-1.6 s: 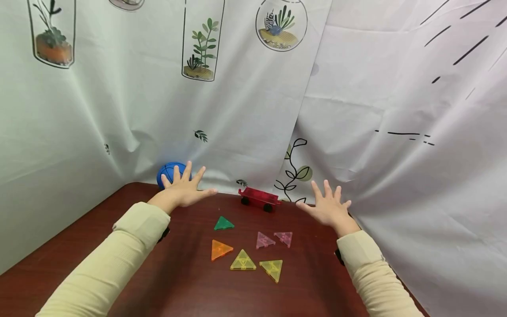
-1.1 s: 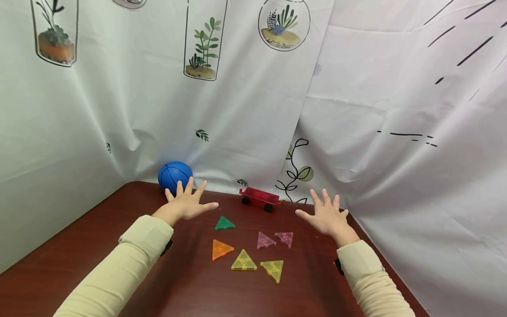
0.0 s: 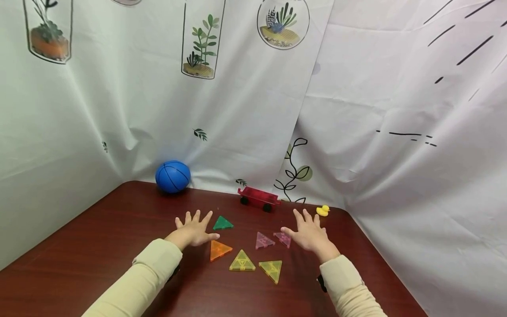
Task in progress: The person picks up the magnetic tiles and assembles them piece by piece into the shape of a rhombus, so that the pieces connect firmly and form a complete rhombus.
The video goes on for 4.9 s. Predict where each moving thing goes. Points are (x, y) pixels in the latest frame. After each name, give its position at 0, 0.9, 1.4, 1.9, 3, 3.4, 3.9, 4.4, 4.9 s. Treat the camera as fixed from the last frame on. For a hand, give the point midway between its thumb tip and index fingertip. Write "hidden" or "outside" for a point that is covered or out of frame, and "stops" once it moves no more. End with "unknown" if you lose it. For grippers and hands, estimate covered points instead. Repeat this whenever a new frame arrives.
orange triangular magnetic tile: (219, 250) (219, 250) (221, 249) (223, 248) (233, 249) stops
yellow triangular magnetic tile: (272, 269) (272, 269) (272, 269) hidden hidden hidden (270, 267) (270, 266) (259, 263)
left hand: (210, 226) (212, 245) (213, 252) (216, 252) (227, 245) (232, 247) stops
right hand: (285, 220) (267, 242) (251, 263) (245, 270) (246, 269) (245, 269) (270, 271) (270, 266) (258, 262)

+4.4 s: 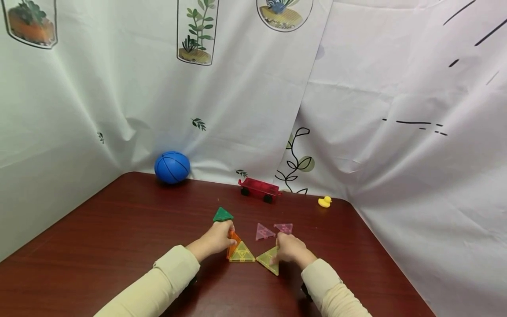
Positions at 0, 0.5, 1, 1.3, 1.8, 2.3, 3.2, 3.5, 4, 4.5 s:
yellow triangular magnetic tile: (269, 261) (258, 257) (246, 254) (244, 253) (238, 251) stops
green triangular magnetic tile: (223, 215) (223, 215) (223, 215) (223, 215) (223, 215) (223, 215) (225, 214) (225, 214) (222, 219) (214, 232)
left hand: (231, 241) (230, 242) (231, 242) (233, 244) (228, 241) (221, 238) (217, 229) (218, 230) (212, 235) (203, 243)
right hand: (270, 260) (258, 256) (243, 253) (241, 252) (234, 250) (245, 246) (261, 241) (262, 242) (265, 245) (267, 248)

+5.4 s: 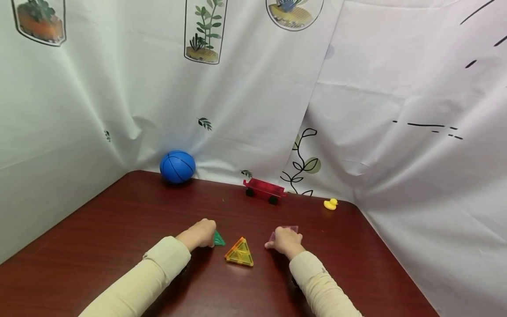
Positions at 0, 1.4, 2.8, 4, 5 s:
orange triangular magnetic tile: (235, 247) (235, 247) (235, 223) (229, 221) (229, 221)
yellow triangular magnetic tile: (239, 256) (239, 256) (239, 232) (233, 228) (233, 228)
yellow triangular magnetic tile: (242, 254) (242, 254) (241, 230) (235, 226) (235, 226)
green triangular magnetic tile: (218, 240) (219, 239) (218, 240) (239, 254) (245, 251)
pink triangular magnetic tile: (273, 239) (279, 246) (286, 244) (270, 250) (248, 259)
left hand: (207, 246) (209, 247) (230, 234) (231, 254) (235, 256)
right hand: (266, 249) (278, 246) (286, 245) (268, 251) (245, 257)

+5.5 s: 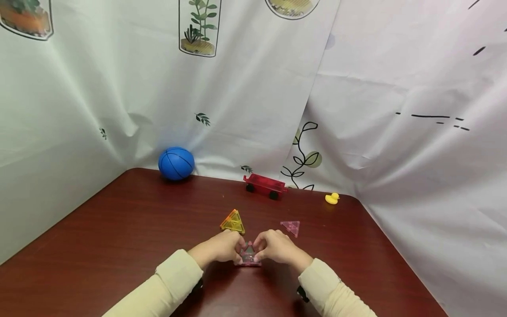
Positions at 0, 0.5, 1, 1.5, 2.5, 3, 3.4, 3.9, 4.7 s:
pink triangular magnetic tile: (292, 227) (290, 227) (290, 227) (286, 236) (258, 254) stops
left hand: (238, 261) (239, 264) (239, 267) (237, 268) (238, 266) (240, 261) (235, 255) (222, 232) (218, 222)
right hand: (250, 257) (287, 227) (291, 234) (286, 235) (255, 253) (256, 254) (269, 245) (275, 238) (257, 247)

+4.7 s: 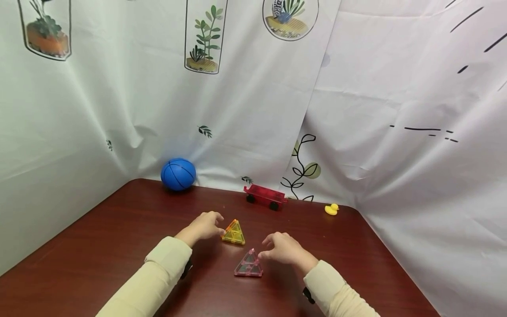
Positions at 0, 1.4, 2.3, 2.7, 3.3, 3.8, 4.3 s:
orange triangular magnetic tile: (231, 228) (232, 225) (235, 239) (236, 242) (238, 244) stops
yellow triangular magnetic tile: (233, 237) (234, 236) (235, 250) (236, 254) (239, 257) stops
yellow triangular magnetic tile: (235, 234) (236, 232) (238, 247) (239, 252) (241, 254) stops
green triangular magnetic tile: (248, 263) (252, 258) (261, 254) (260, 254) (258, 255) (255, 255) (252, 255)
pink triangular magnetic tile: (249, 268) (258, 263) (268, 258) (267, 259) (265, 259) (262, 259) (259, 260)
pink triangular magnetic tile: (255, 262) (261, 252) (269, 248) (269, 247) (266, 248) (262, 248) (260, 248)
left hand: (220, 229) (226, 233) (228, 246) (229, 251) (231, 253) stops
right hand: (257, 254) (257, 264) (268, 259) (268, 260) (265, 260) (261, 260) (257, 260)

